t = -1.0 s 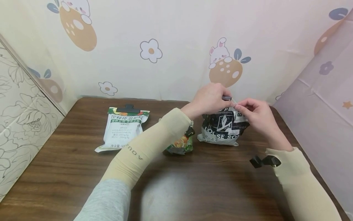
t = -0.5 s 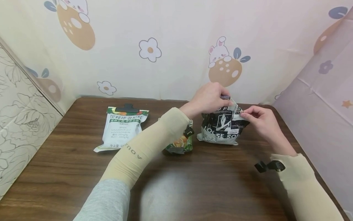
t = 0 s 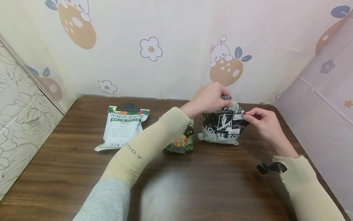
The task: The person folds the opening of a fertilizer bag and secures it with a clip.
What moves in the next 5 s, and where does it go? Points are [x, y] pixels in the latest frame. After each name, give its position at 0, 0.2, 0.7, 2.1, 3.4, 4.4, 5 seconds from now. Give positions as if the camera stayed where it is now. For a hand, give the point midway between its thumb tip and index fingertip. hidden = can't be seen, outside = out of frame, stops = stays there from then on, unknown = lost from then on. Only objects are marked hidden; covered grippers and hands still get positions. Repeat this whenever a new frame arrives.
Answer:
right hand: [251, 117] [250, 117] [250, 117] [232, 108] [240, 110] [260, 109] [264, 103]

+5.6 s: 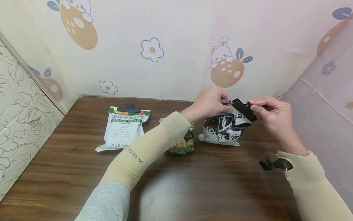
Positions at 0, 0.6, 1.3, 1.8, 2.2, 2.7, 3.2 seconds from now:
black bag clip: [245, 110] [239, 113] [238, 111] [238, 108] [237, 107] [236, 106] hidden
left hand: [237, 109] [237, 107] [229, 104] [219, 105] [214, 113] [219, 114] unknown
right hand: [257, 104] [251, 107] [249, 109] [248, 117] [246, 120] [245, 121] unknown

